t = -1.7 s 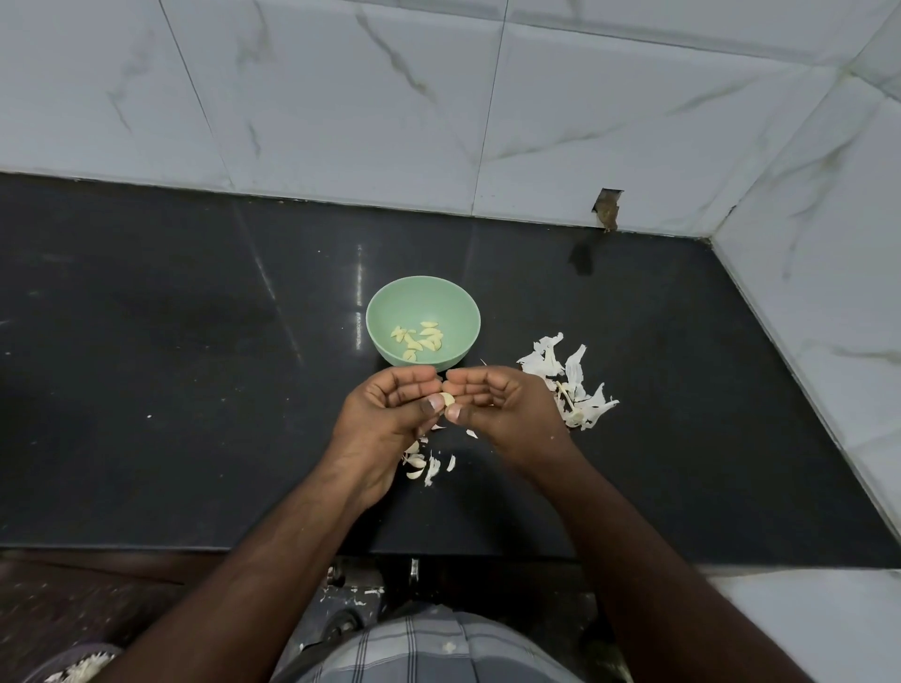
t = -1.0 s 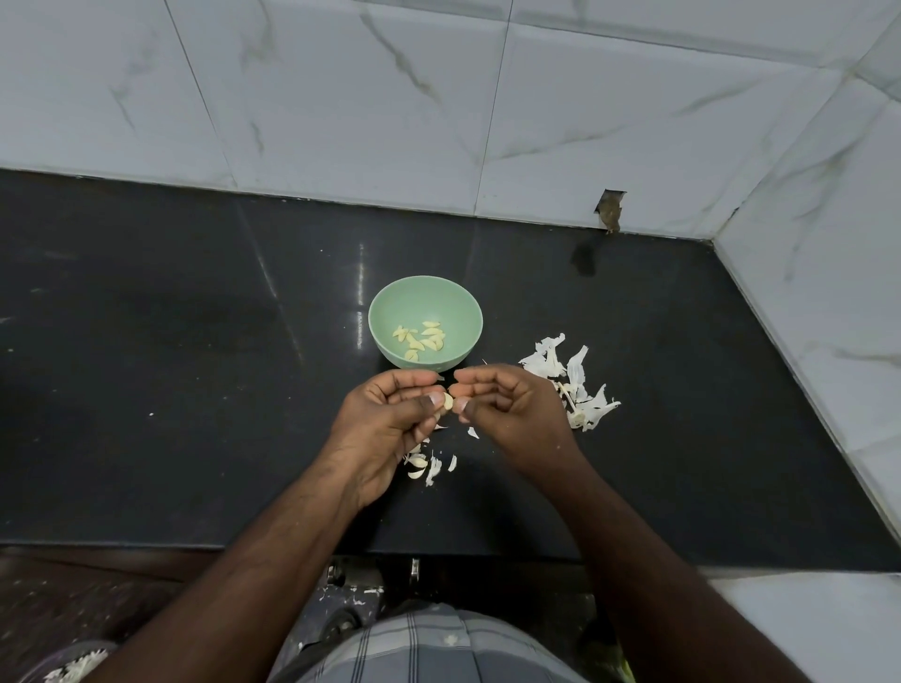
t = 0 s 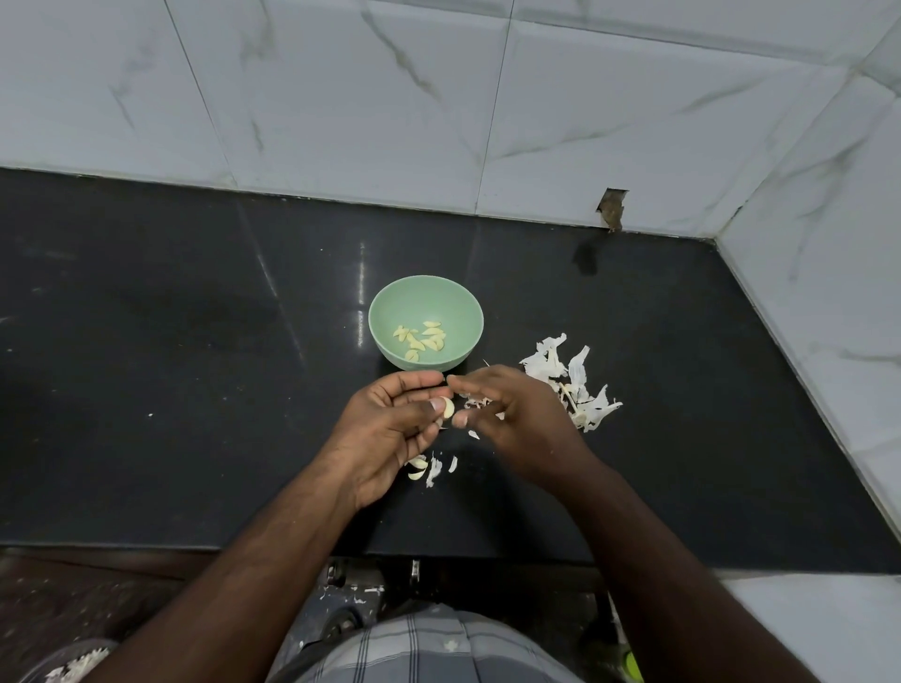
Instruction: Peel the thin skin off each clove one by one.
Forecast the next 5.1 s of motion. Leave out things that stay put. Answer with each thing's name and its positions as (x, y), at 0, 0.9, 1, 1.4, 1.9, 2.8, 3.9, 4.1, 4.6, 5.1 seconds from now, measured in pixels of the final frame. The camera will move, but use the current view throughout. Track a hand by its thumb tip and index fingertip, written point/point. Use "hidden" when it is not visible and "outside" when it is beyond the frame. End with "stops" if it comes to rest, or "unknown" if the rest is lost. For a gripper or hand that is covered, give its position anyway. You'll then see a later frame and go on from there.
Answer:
small garlic clove: (448, 408) (450, 400) (449, 398) (449, 404) (451, 406) (458, 414) (453, 349) hidden hidden hidden
small garlic clove: hidden hidden hidden hidden hidden hidden (385, 399) (385, 399) (383, 412) (408, 396)
left hand: (444, 404)/(443, 379) (448, 400)/(453, 386) (448, 400)/(449, 386) (446, 406)/(450, 394) (447, 405)/(451, 389) (455, 419)/(448, 402) (364, 405)/(377, 392) (355, 416)/(365, 400) (363, 425)/(373, 413) (406, 405)/(402, 387)
right hand: (458, 415)/(445, 376) (455, 407)/(449, 397) (453, 405)/(451, 396) (450, 409)/(451, 399) (458, 413)/(454, 395) (449, 417)/(444, 397) (444, 347)/(440, 345) (431, 407)/(410, 399) (390, 410)/(390, 407) (415, 402)/(410, 392)

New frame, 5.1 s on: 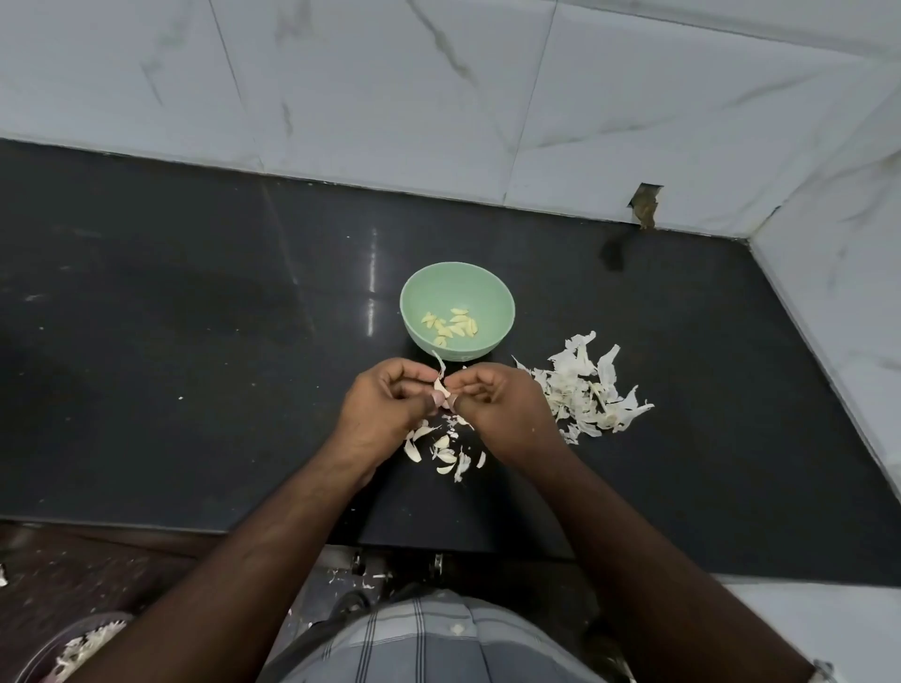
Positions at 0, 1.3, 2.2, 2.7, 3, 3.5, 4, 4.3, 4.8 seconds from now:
small garlic clove: (442, 390) (478, 396) (508, 385) (504, 390) (501, 390) (501, 388) (495, 394) stops
left hand: (438, 399)/(435, 381) (475, 394)/(477, 388) (484, 394)/(498, 383) (498, 388)/(500, 389) (493, 387)/(496, 391) (497, 412)/(499, 388) (497, 409)/(494, 393) (486, 398)/(488, 391) (487, 394)/(488, 391)
right hand: (448, 396)/(443, 386) (505, 393)/(501, 400) (514, 388)/(508, 369) (495, 397)/(498, 385) (495, 399)/(492, 384) (500, 394)/(498, 381) (502, 395)/(502, 382) (493, 408)/(489, 381) (490, 401)/(487, 384)

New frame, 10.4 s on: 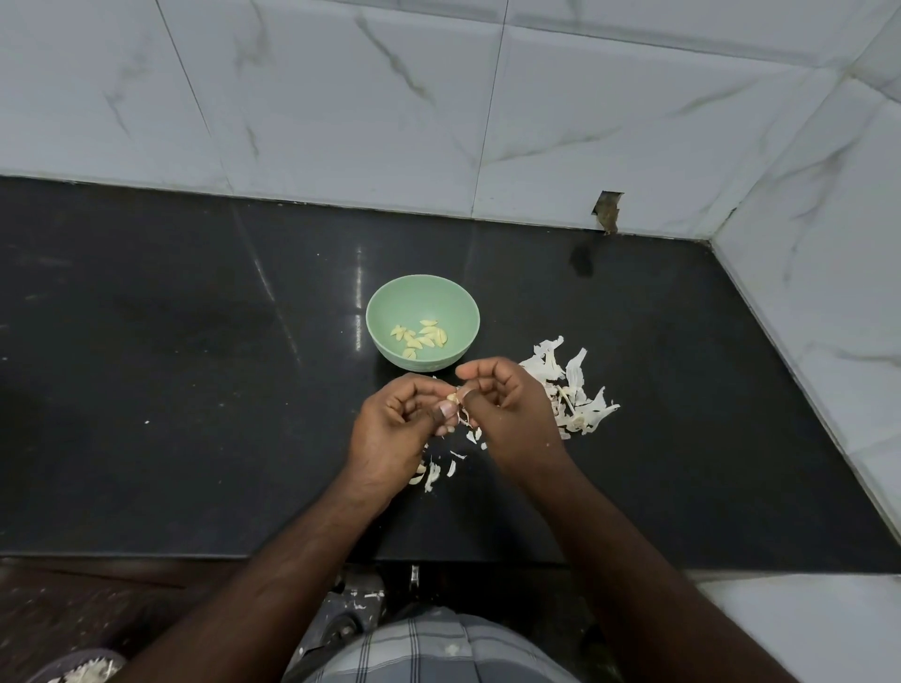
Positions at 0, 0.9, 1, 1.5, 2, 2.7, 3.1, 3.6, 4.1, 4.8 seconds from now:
left hand: (449, 406)/(454, 395) (443, 404)/(449, 388) (442, 406)/(450, 389) (448, 408)/(456, 392) (439, 401)/(444, 384) (432, 401)/(439, 384) (436, 399)/(441, 381) (446, 399)/(441, 383) (451, 410)/(448, 390) (446, 404)/(444, 401)
right hand: (467, 392)/(461, 375) (453, 395)/(451, 381) (457, 396)/(451, 383) (454, 400)/(452, 378) (470, 381)/(463, 373) (482, 382)/(469, 367) (464, 392)/(457, 397) (452, 406)/(454, 388) (463, 406)/(465, 394) (471, 396)/(461, 388)

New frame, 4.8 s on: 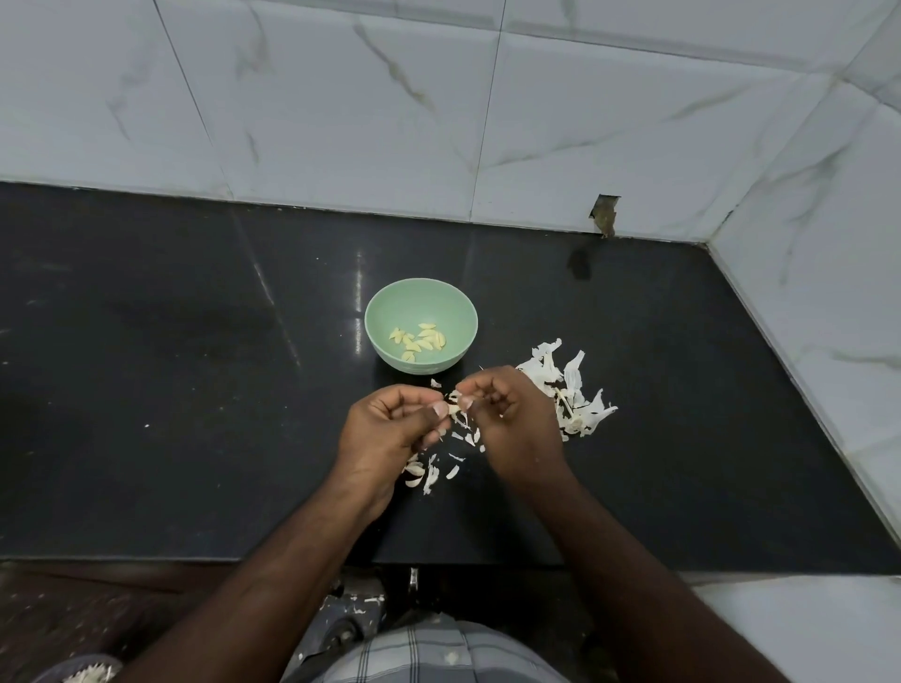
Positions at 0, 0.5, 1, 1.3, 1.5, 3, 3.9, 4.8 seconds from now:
small garlic clove: hidden hidden hidden hidden hidden (424, 401) (465, 403) (443, 399)
left hand: (445, 406)/(442, 404) (437, 412)/(443, 401) (443, 406)/(445, 398) (433, 399)/(434, 393) (417, 394)/(430, 389) (421, 412)/(423, 395) (462, 407)/(468, 395) (439, 401)/(439, 390)
right hand: (468, 398)/(459, 390) (491, 385)/(489, 378) (449, 409)/(450, 411) (451, 411)/(446, 384) (448, 409)/(449, 402) (426, 401)/(427, 401) (473, 407)/(473, 408) (467, 419)/(456, 402)

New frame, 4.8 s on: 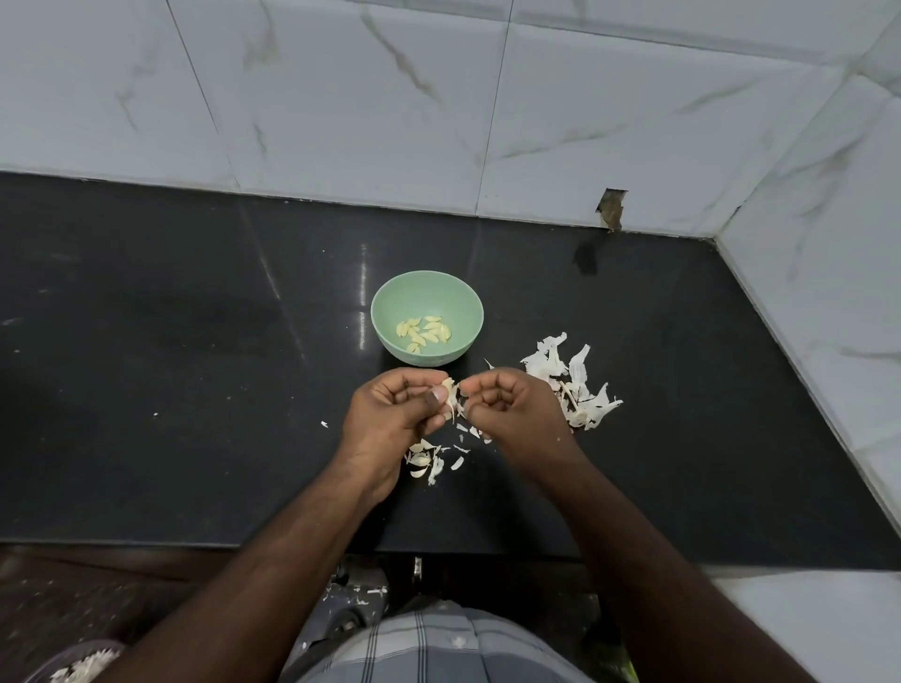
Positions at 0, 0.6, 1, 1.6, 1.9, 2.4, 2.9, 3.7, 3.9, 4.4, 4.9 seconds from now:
small garlic clove: (449, 390) (458, 390) (461, 395) (461, 389) (457, 398) (466, 400) (467, 397) (459, 385) (448, 383) (457, 389) (459, 400)
left hand: (445, 392)/(445, 381) (456, 400)/(457, 388) (450, 403)/(457, 393) (454, 397)/(461, 383) (465, 398)/(461, 391) (459, 406)/(460, 393) (456, 401)/(456, 393) (454, 386)/(458, 375) (443, 385)/(457, 372) (451, 389)/(458, 380) (455, 401)/(461, 383)
right hand: (472, 410)/(462, 393) (465, 390)/(458, 390) (469, 393)/(462, 388) (486, 383)/(474, 374) (461, 396)/(454, 382) (471, 392)/(471, 382) (476, 388)/(473, 373) (476, 388)/(475, 361) (513, 380)/(495, 365) (464, 391)/(459, 390) (466, 401)/(466, 405)

